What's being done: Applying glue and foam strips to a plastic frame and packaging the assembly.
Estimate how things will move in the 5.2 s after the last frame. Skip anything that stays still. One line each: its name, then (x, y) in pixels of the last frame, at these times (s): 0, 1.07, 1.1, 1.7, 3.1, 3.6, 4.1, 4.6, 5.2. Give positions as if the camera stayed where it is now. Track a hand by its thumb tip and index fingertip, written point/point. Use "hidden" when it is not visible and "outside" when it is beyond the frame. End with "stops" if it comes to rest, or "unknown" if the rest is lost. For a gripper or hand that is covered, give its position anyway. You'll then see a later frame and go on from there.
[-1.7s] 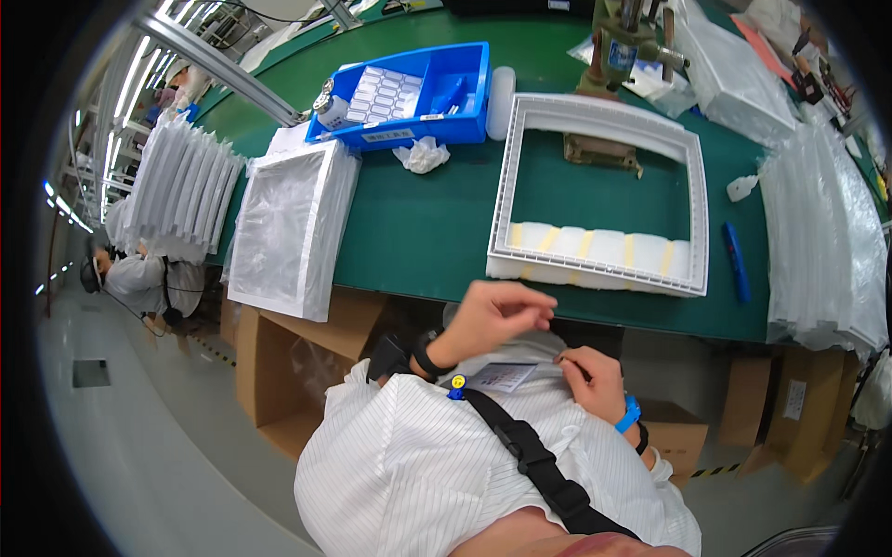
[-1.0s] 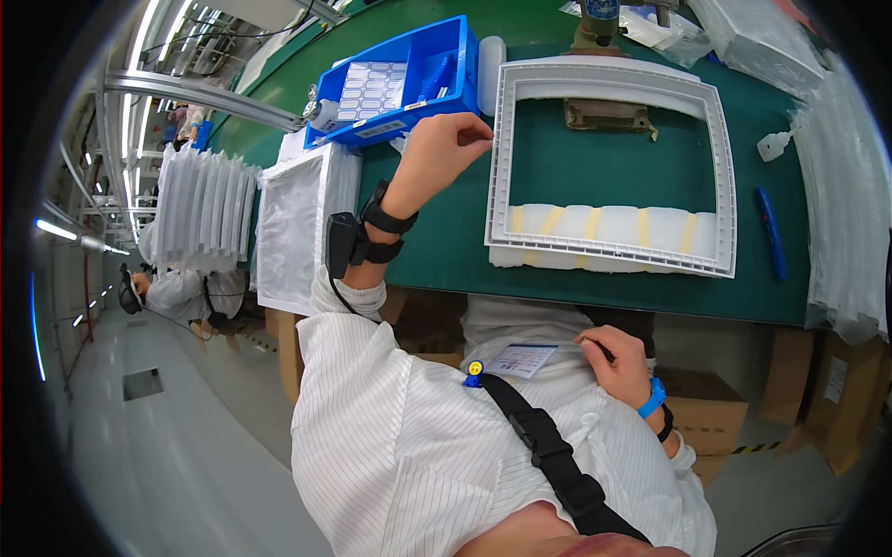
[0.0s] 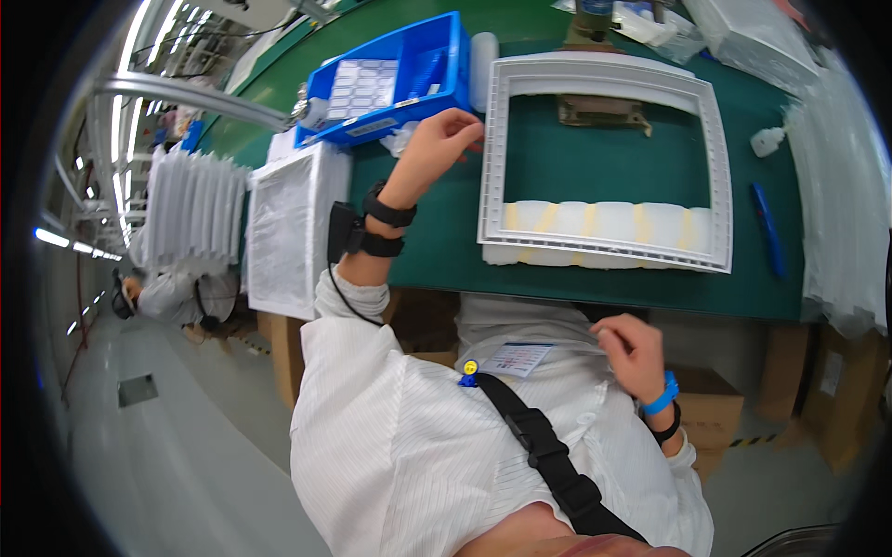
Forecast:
blue pen-shaped tester: (769, 230) (553, 139) (548, 139) (551, 143) (587, 169) stops
left hand: (478, 128)/(479, 130) (495, 130)/(502, 141) (497, 130)/(502, 141) (497, 131)/(502, 144) (571, 329)/(578, 319) (572, 358)/(571, 347) (548, 352)/(546, 345) (574, 66)/(567, 61) (589, 61)/(584, 56)
right hand: (611, 330)/(605, 327) (567, 144)/(568, 130) (561, 145)/(561, 132) (560, 150)/(559, 135) (584, 332)/(588, 324) (582, 345)/(585, 342) (572, 392)/(572, 383) (571, 386)/(570, 379) (580, 376)/(577, 370)

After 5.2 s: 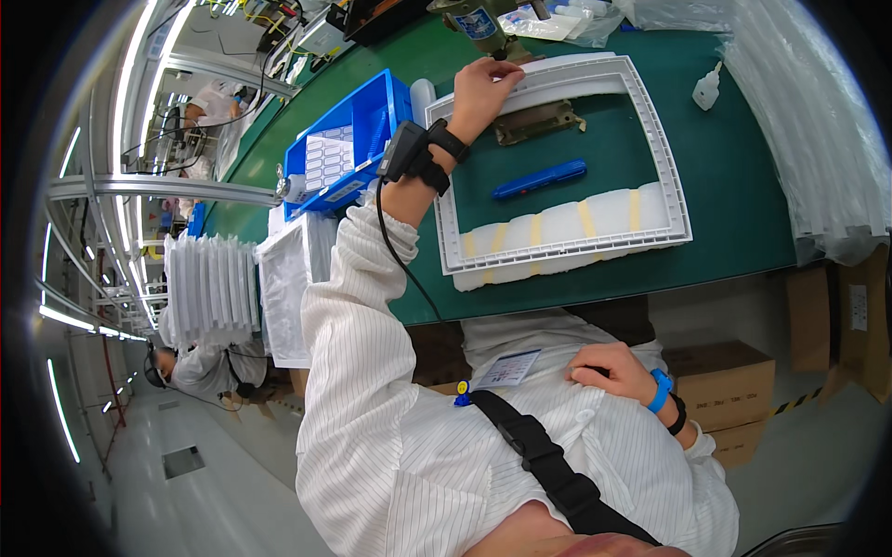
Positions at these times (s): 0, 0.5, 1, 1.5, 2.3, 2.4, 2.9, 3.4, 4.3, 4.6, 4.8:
thin white stick: hidden hidden hidden hidden hidden hidden hidden hidden (697, 309) (776, 255) (744, 222)
left hand: (520, 75)/(516, 71) (521, 85)/(520, 81) (560, 263)/(578, 247) (558, 350)/(580, 333) (558, 367)/(576, 346) (558, 366)/(576, 346) (557, 359)/(565, 349) (648, 127)/(655, 122) (639, 136)/(658, 137) (644, 137)/(657, 130) (646, 120)/(634, 120)
right hand: (574, 379)/(572, 373) (572, 376)/(571, 372) (574, 355)/(567, 354) (571, 343)/(566, 345) (571, 357)/(566, 360) (571, 358)/(567, 362) (564, 370)/(562, 370) (613, 358)/(600, 355) (700, 313)/(686, 307) (774, 248)/(772, 231) (744, 222)/(743, 203)

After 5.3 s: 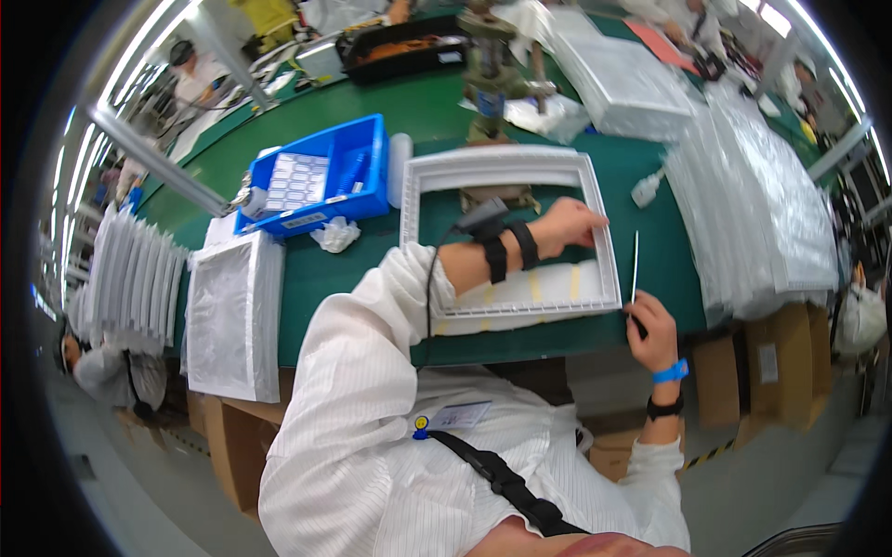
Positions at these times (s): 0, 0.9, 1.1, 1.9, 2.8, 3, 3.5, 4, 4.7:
blue pen-shaped tester: (501, 246) (492, 243) (500, 225) (552, 238) (567, 231) (567, 230) (566, 228) (566, 228) (515, 193)
thin white stick: (636, 266) hidden hidden (619, 299) stops
left hand: (612, 223)/(606, 228) (547, 413)/(546, 412) (541, 421)/(539, 414) stops
right hand: (637, 321)/(635, 310) (519, 249)/(512, 232) (521, 246)/(520, 231) (565, 231)/(563, 236) (593, 216)/(577, 233) (595, 218)/(578, 233) (593, 217)/(578, 231) (592, 217)/(575, 230) (516, 172)/(513, 194)

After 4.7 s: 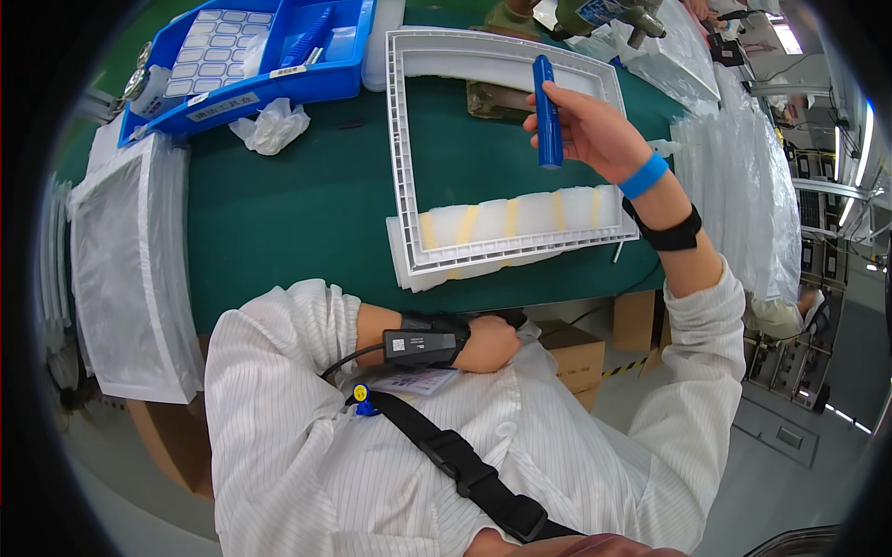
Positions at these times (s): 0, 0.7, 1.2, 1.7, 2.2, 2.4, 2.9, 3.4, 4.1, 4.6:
blue pen-shaped tester: (548, 111) (530, 97) (528, 98) (528, 97) (481, 138) (461, 136) (455, 131) (566, 186) (560, 201) (544, 166)
left hand: (499, 358)/(495, 351) (501, 358)/(496, 351) (502, 358)/(497, 351) (502, 357)/(495, 350) (503, 357)/(497, 350) (502, 356)/(496, 350) (501, 358)/(496, 351) (499, 357)/(495, 350) (498, 355)/(498, 347) (535, 354)/(548, 347)
right hand: (551, 85)/(529, 105) (533, 72)/(520, 93) (531, 73)/(517, 93) (531, 73)/(519, 94) (486, 125)/(476, 134) (470, 143)/(466, 134) (462, 137)/(459, 129) (571, 184)/(570, 171) (568, 202)/(565, 191) (541, 170)/(532, 156)

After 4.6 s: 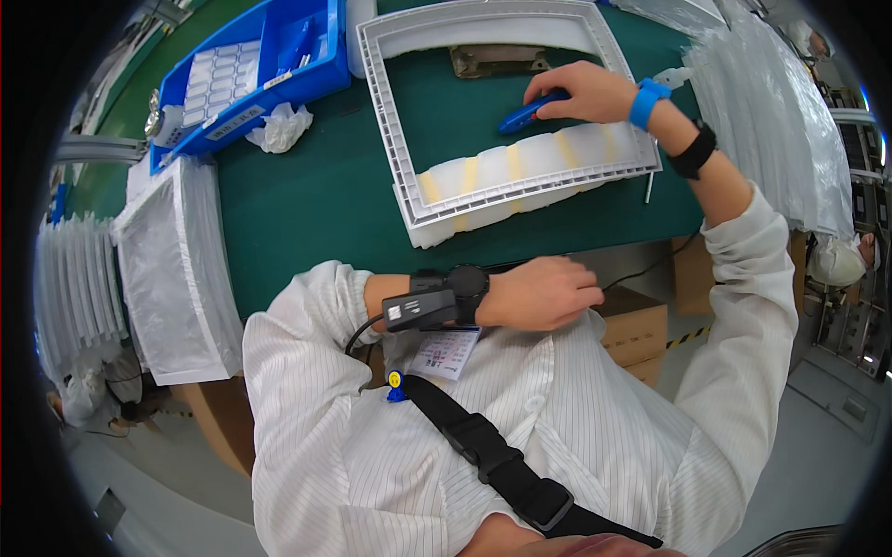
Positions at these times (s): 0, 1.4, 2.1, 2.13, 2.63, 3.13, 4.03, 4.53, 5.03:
small dark magnet stack: hidden hidden hidden hidden (394, 125) (402, 99) (487, 2) (487, 3) hidden
left hand: (572, 310)/(585, 301) (516, 232)/(543, 167) (340, 113)/(341, 108) (340, 111)/(342, 106) (388, 128)/(400, 121) (399, 104)/(403, 95) (492, 7)/(477, 2) stops
right hand: (544, 117)/(535, 106) (641, 186)/(644, 170) outside outside unknown

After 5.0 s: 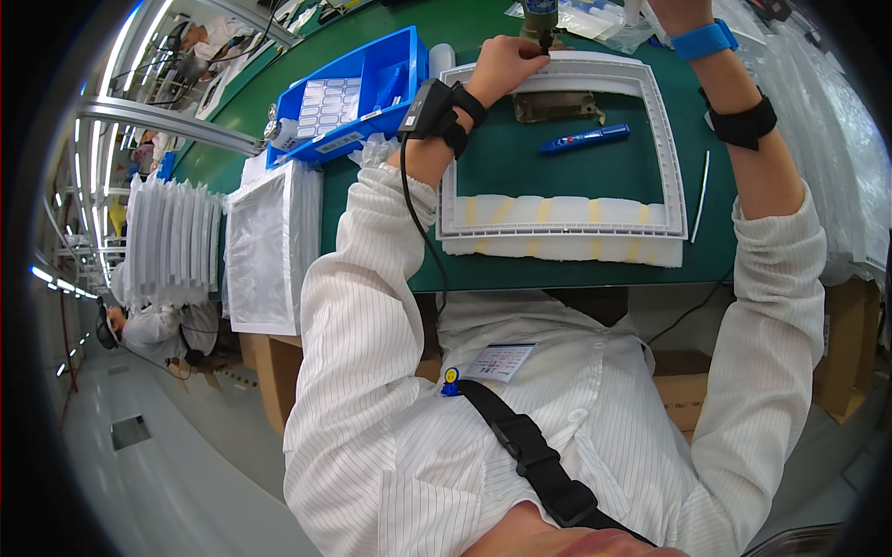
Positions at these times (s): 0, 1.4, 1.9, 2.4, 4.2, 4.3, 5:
white rectangular plastic frame: (557, 146) (562, 151) (560, 149) (557, 147) (565, 152) (567, 151) (555, 168)
small dark magnet stack: hidden hidden hidden hidden (508, 77) (509, 78) (454, 196)
press lever wrapped in white cloth: (636, 8) (607, 53) (605, 60) (607, 60) hidden hidden outside
right hand: outside (649, 97)/(616, 83) (624, 121)/(624, 123) (607, 126)/(610, 127) (667, 161)/(685, 174) (671, 158)/(687, 172) (584, 62)/(586, 57)

